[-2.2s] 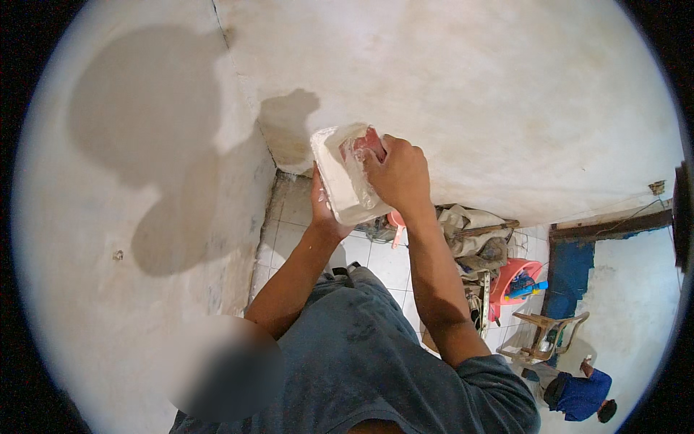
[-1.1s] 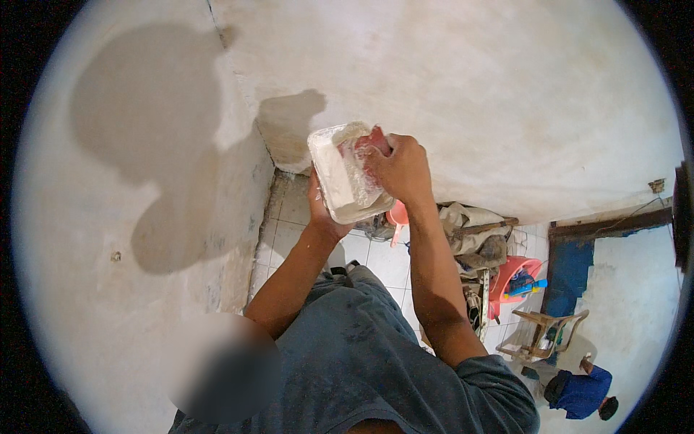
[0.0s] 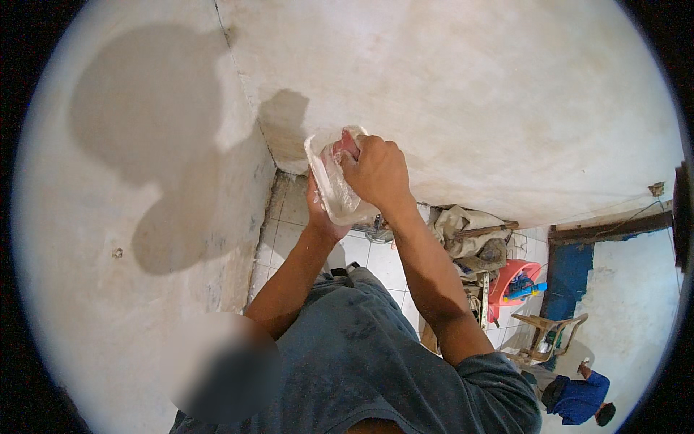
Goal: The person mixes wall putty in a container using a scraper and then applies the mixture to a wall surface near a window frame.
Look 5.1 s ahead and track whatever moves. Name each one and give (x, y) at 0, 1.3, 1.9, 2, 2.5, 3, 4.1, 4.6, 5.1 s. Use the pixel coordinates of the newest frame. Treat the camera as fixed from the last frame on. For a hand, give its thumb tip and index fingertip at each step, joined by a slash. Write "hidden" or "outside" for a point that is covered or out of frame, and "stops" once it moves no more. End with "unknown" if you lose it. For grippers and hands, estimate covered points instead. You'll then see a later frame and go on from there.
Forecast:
red putty scraper: (340, 159) (340, 155) (332, 157) (337, 154) (348, 155) (363, 138) (347, 151) (335, 153) (361, 154)
right hand: (345, 154)/(359, 157) (341, 156)/(356, 156) (340, 153)/(353, 150) (338, 152)/(351, 148) (353, 145)/(368, 150) (361, 141)/(373, 146) (344, 147)/(361, 154) (342, 149)/(358, 152) (367, 135)/(380, 151)

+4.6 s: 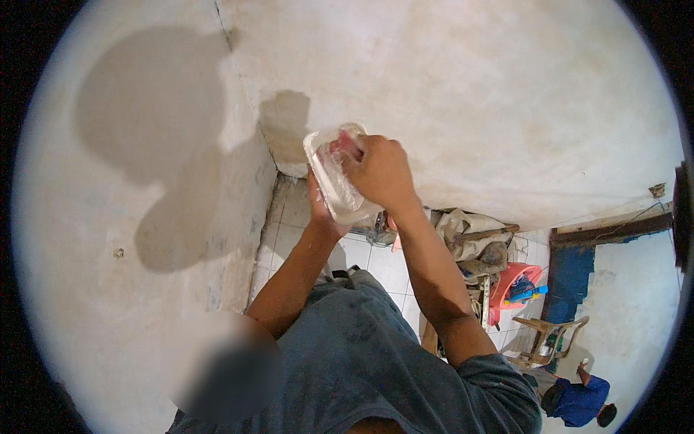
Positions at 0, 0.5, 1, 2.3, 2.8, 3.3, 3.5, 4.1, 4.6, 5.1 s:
white rectangular plastic container: (342, 175) (347, 173) (348, 174) (347, 174) (341, 175) (343, 175) (341, 178) (340, 175) (324, 177) (275, 196)
red putty scraper: (340, 155) (366, 156) (347, 155) (347, 161) (341, 156) (351, 157) (340, 160) (349, 150) (321, 156) (271, 176)
left hand: (311, 162)/(344, 145) (311, 163)/(347, 149) (310, 159)/(348, 145) (310, 161)/(348, 145) (309, 162)/(345, 146) (313, 166)/(345, 150) (315, 167)/(345, 151) (307, 165)/(341, 149) (293, 168)/(324, 149) (238, 201)/(266, 169)
right hand: (347, 151)/(363, 154) (372, 137)/(384, 153) (351, 150)/(364, 154) (351, 152)/(363, 156) (341, 152)/(355, 153) (355, 152)/(367, 157) (341, 159)/(355, 159) (348, 142)/(363, 151) (320, 158)/(334, 157) (272, 173)/(284, 168)

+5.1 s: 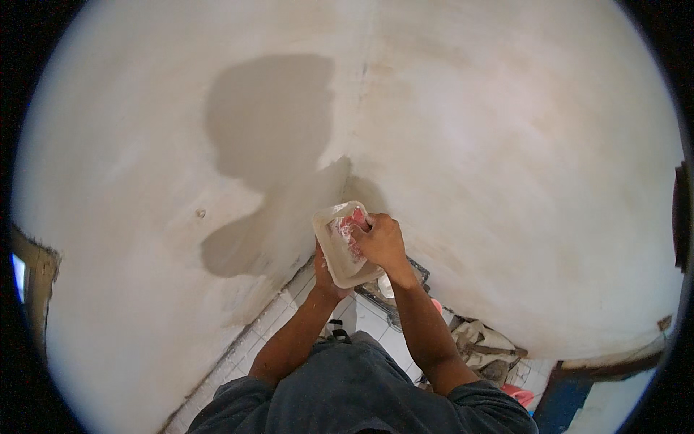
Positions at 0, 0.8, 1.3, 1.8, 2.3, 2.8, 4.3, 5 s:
white rectangular plastic container: (348, 244) (292, 301) (284, 338) (305, 385) (260, 349) (247, 357) (242, 355) (231, 356)
red putty scraper: (351, 228) (308, 279) (306, 281) (360, 290) (144, 26) outside hidden (81, 123)
left hand: (317, 234)/(349, 220) (264, 308)/(281, 274) (259, 353)/(270, 321) (282, 403)/(288, 374) (237, 367)/(245, 338) (225, 372)/(233, 343) (219, 371)/(227, 343) (210, 371)/(217, 341)
right hand: (354, 226)/(364, 227) (312, 268)/(320, 264) (312, 265)/(308, 265) (405, 283)/(389, 260) (150, 77)/(132, 46) unknown

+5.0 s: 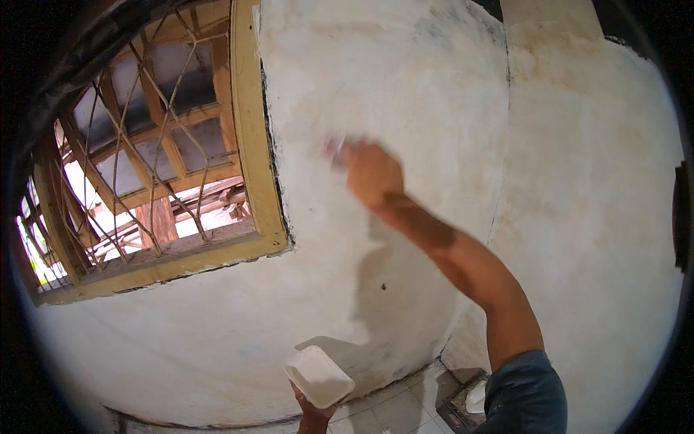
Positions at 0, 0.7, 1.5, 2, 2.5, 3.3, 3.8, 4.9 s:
white rectangular plastic container: (319, 376) (329, 369) (333, 356) (333, 349) (339, 341) (356, 319) (350, 322) (318, 342)
red putty scraper: (342, 151) (367, 211) (357, 266) (337, 341) (352, 319) (383, 290) (385, 129) (315, 158)
left hand: (291, 379)/(312, 361) (297, 370)/(321, 355) (297, 360)/(329, 342) (296, 349)/(335, 332) (302, 343)/(338, 329) (319, 327)/(354, 306) (312, 334)/(343, 312) (279, 355)/(310, 330)
right hand: (362, 151)/(358, 147) (375, 218)/(369, 211) (368, 269)/(369, 263) (344, 330)/(350, 321) (360, 311)/(359, 305) (398, 286)/(391, 282) (406, 132)/(412, 125) (332, 150)/(347, 133)

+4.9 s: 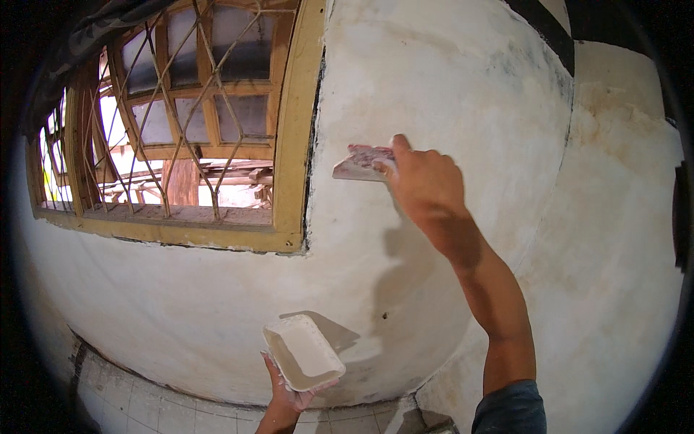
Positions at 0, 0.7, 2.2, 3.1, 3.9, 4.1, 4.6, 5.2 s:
white rectangular plastic container: (304, 353) (288, 357) (288, 363) (301, 369) (298, 371) (307, 370) (309, 371) (318, 367)
red putty scraper: (363, 163) (365, 118) hidden (396, 127) (348, 307) (367, 304) (318, 367) (336, 356)
left hand: (259, 354)/(299, 338) (244, 359)/(285, 342) (246, 360)/(288, 350) (253, 360)/(297, 352) (258, 359)/(301, 352) (265, 360)/(306, 352) (272, 357)/(317, 352) (278, 354)/(323, 351)
right hand: (384, 159)/(405, 146) (385, 121)/(405, 107) (411, 35)/(411, 19) (395, 130)/(396, 122) (357, 328)/(354, 314) (375, 316)/(381, 312) (334, 359)/(334, 353) (363, 355)/(352, 347)

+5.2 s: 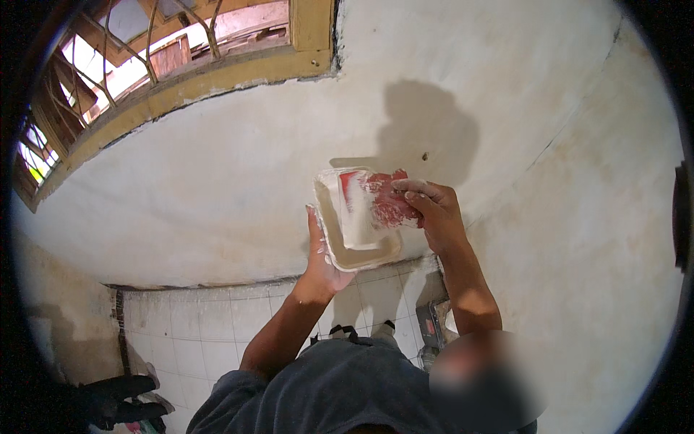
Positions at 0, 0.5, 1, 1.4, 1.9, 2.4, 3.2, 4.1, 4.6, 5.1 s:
white rectangular plastic container: (357, 219) (360, 185) (343, 190) (314, 209) (302, 215) (296, 216) (315, 227) (328, 214) (331, 218) (353, 214)
red putty scraper: (377, 204) (428, 150) (459, 0) outside outside outside outside (397, 2) (416, 7) hidden
left hand: (308, 210)/(361, 200) (302, 177)/(363, 165) (287, 185)/(345, 171) (263, 210)/(314, 192) (254, 215)/(298, 195) (244, 220)/(287, 198) (264, 238)/(305, 209) (283, 225)/(321, 198) (285, 229)/(317, 206) (315, 219)/(341, 200)
right hand: (408, 200)/(395, 191) (439, 175)/(443, 145) (480, 21)/(491, 4) outside outside outside outside (441, 5)/outside (458, 2)/outside unknown

